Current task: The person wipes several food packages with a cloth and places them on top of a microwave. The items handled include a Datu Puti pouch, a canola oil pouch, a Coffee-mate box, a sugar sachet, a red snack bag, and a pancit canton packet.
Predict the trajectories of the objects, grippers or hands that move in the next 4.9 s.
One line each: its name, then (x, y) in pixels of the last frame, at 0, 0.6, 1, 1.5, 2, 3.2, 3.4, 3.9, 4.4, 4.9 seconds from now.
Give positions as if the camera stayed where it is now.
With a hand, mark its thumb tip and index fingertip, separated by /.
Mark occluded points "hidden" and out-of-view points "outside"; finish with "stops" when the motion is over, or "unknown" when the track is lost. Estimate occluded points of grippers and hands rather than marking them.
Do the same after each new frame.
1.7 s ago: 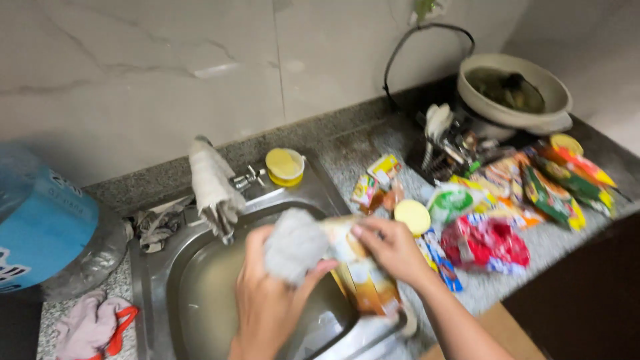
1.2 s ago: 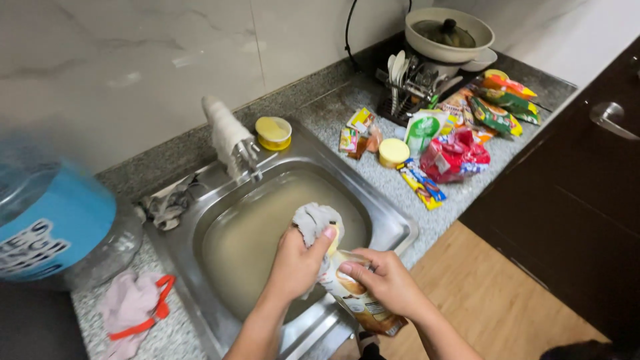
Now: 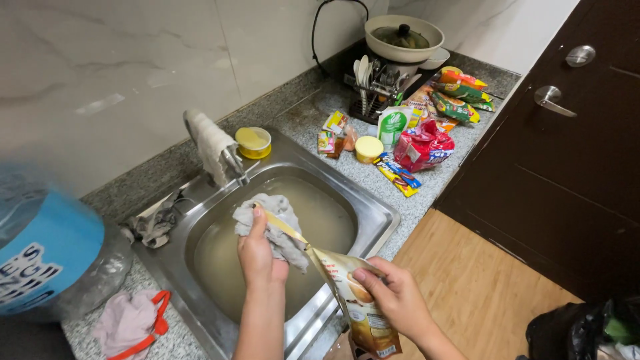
grey cloth: (272, 226) (312, 187) (331, 181) (311, 157) (303, 124) (395, 152) (380, 151) (349, 198) (306, 254) (361, 298)
Coffee-mate pouch: (362, 305) (388, 269) (389, 211) (365, 218) (381, 195) (411, 167) (402, 171) (376, 183) (357, 248) (374, 285)
thin cream packaging strip: (282, 225) (318, 203) (309, 178) (299, 150) (290, 123) hidden hidden (384, 166) stops
left hand: (257, 209)/(261, 198) (296, 176)/(304, 168) (313, 168)/(329, 160) (296, 141)/(300, 139) (290, 102)/(286, 104) (406, 165)/(387, 134) (395, 154)/(386, 137) (357, 196)/(332, 175) (306, 265)/(303, 238) (381, 327)/(375, 301)
right hand: (359, 274)/(355, 277) (402, 248)/(390, 242) (406, 205)/(402, 209) (373, 189)/(373, 196) (396, 174)/(393, 180) (414, 164)/(396, 165) (403, 171)/(383, 167) (392, 184)/(368, 183) (388, 216)/(364, 217) (395, 267)/(364, 242)

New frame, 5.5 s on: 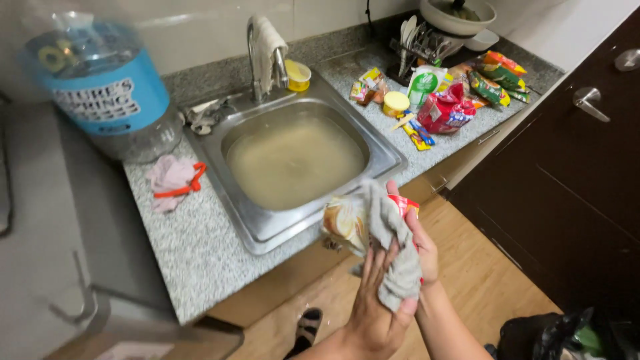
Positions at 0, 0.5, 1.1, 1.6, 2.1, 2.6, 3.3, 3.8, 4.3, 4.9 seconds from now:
grey cloth: (390, 245) (329, 299) outside outside outside outside outside outside outside (256, 355)
Coffee-mate pouch: (360, 220) (393, 317) (337, 295) (254, 313) outside outside outside outside outside outside
left hand: (412, 297)/(397, 239) (308, 266)/(342, 254) (252, 326)/(296, 299) outside/(247, 351) outside outside outside outside outside (242, 347)/(271, 330)
right hand: (412, 209)/(387, 185) (429, 294)/(383, 259) (344, 338)/(323, 298) (273, 340)/(245, 291) outside outside outside outside outside (325, 321)/(334, 283)

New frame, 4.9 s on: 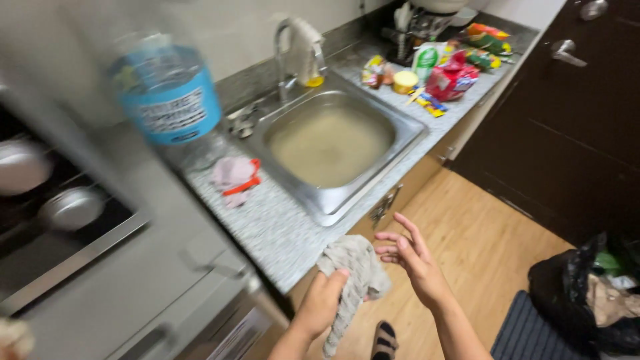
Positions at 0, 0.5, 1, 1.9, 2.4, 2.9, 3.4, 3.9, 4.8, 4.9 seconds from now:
grey cloth: (352, 275) (395, 190) (397, 130) (413, 94) (412, 86) (408, 73) (440, 26) (427, 56) (412, 69) (436, 74)
green and white Silver Swan pouch: (428, 59) (428, 59) (428, 59) (428, 59) (428, 59) (424, 26) (457, 20) (453, 38) (441, 67) (449, 57)
red snack bag: (452, 78) (452, 78) (452, 78) (435, 64) (459, 44) stops
left hand: (341, 269)/(357, 256) (407, 200)/(395, 194) (396, 135)/(394, 125) (425, 100)/(407, 92) (419, 87)/(409, 87) (412, 73)/(404, 72) (455, 29)/(437, 15) (440, 61)/(430, 49) (428, 73)/(431, 83) (448, 73)/(441, 76)
right hand: (400, 238)/(395, 215) (443, 195)/(437, 176) (439, 154)/(437, 142) (425, 79)/(438, 68) (427, 41)/(425, 33) (425, 21)/(426, 27) (465, 11)/(441, 15) (457, 25)/(429, 28) (441, 64)/(414, 74) (446, 54)/(419, 60)

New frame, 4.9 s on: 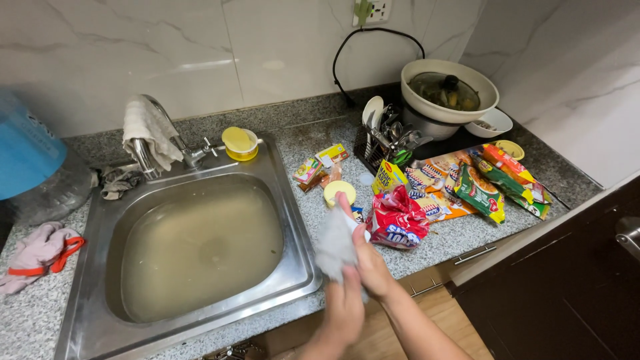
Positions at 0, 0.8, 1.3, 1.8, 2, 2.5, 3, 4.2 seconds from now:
grey cloth: (337, 250) (322, 286) (291, 263) (330, 276) (317, 240) (334, 254) (347, 246) (287, 274)
green and white Silver Swan pouch: (360, 235) (353, 247) (342, 250) (341, 243) hidden hidden hidden (305, 265)
left hand: (344, 263)/(355, 250) (310, 272)/(334, 258) (320, 281)/(312, 259) (351, 294)/(343, 265) (325, 265)/(335, 232) (334, 265)/(351, 256) (362, 259)/(352, 229) (302, 284)/(304, 269)
right hand: (361, 227)/(337, 210) (394, 212)/(353, 207) (366, 226)/(343, 215) (350, 230)/(334, 213) (325, 264)/(336, 213) (367, 235)/(343, 209) (369, 242)/(339, 228) (318, 240)/(318, 233)

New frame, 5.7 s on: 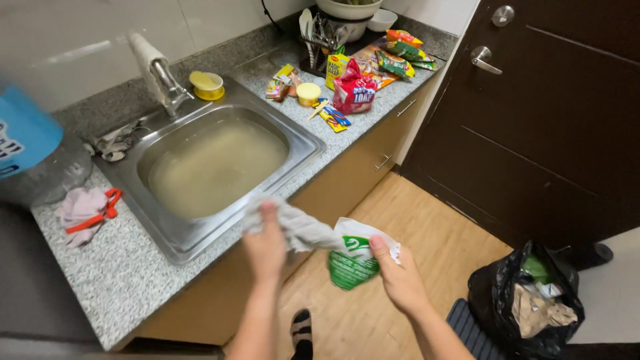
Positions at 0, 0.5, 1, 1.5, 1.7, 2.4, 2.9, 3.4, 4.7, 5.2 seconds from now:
grey cloth: (290, 225) (310, 278) (171, 357) outside outside outside outside outside outside outside
green and white Silver Swan pouch: (357, 257) (336, 337) outside outside outside outside outside outside outside outside
left hand: (278, 205)/(289, 209) (334, 282)/(331, 275) outside/(196, 343) outside outside outside outside outside outside outside
right hand: (373, 241)/(356, 239) (335, 308)/(326, 307) outside/(224, 347) outside outside outside outside outside outside outside

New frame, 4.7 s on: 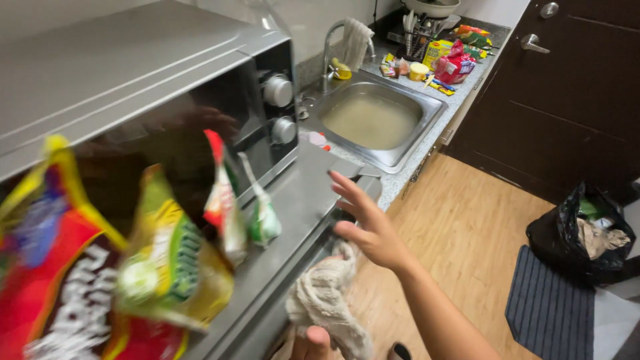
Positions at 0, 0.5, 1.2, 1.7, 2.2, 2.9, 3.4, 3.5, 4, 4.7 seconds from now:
grey cloth: (328, 300) (453, 205) (434, 96) (420, 80) (435, 61) (430, 55) (437, 34) (430, 34) (425, 53) (414, 81)
yellow Magic Sarap packet: (437, 53) (437, 53) (437, 53) (437, 53) (426, 49) (439, 24) (420, 40) (421, 39) (419, 61) (437, 68)
left hand: (329, 310)/(330, 267) (435, 196)/(456, 194) (420, 87)/(427, 82) (409, 68)/(413, 68) (417, 56)/(424, 46) (428, 54)/(423, 50) (448, 40)/(439, 31) (443, 39)/(429, 30) (437, 57)/(426, 48) (421, 80)/(417, 80)
right hand: (336, 229)/(336, 176) (476, 193)/(462, 181) (469, 115)/(458, 113) (459, 59)/(454, 60) (437, 51)/(437, 49) (444, 29)/(441, 36) (435, 45)/(419, 46) (434, 47)/(417, 48) (430, 65)/(413, 67) (449, 60)/(430, 66)

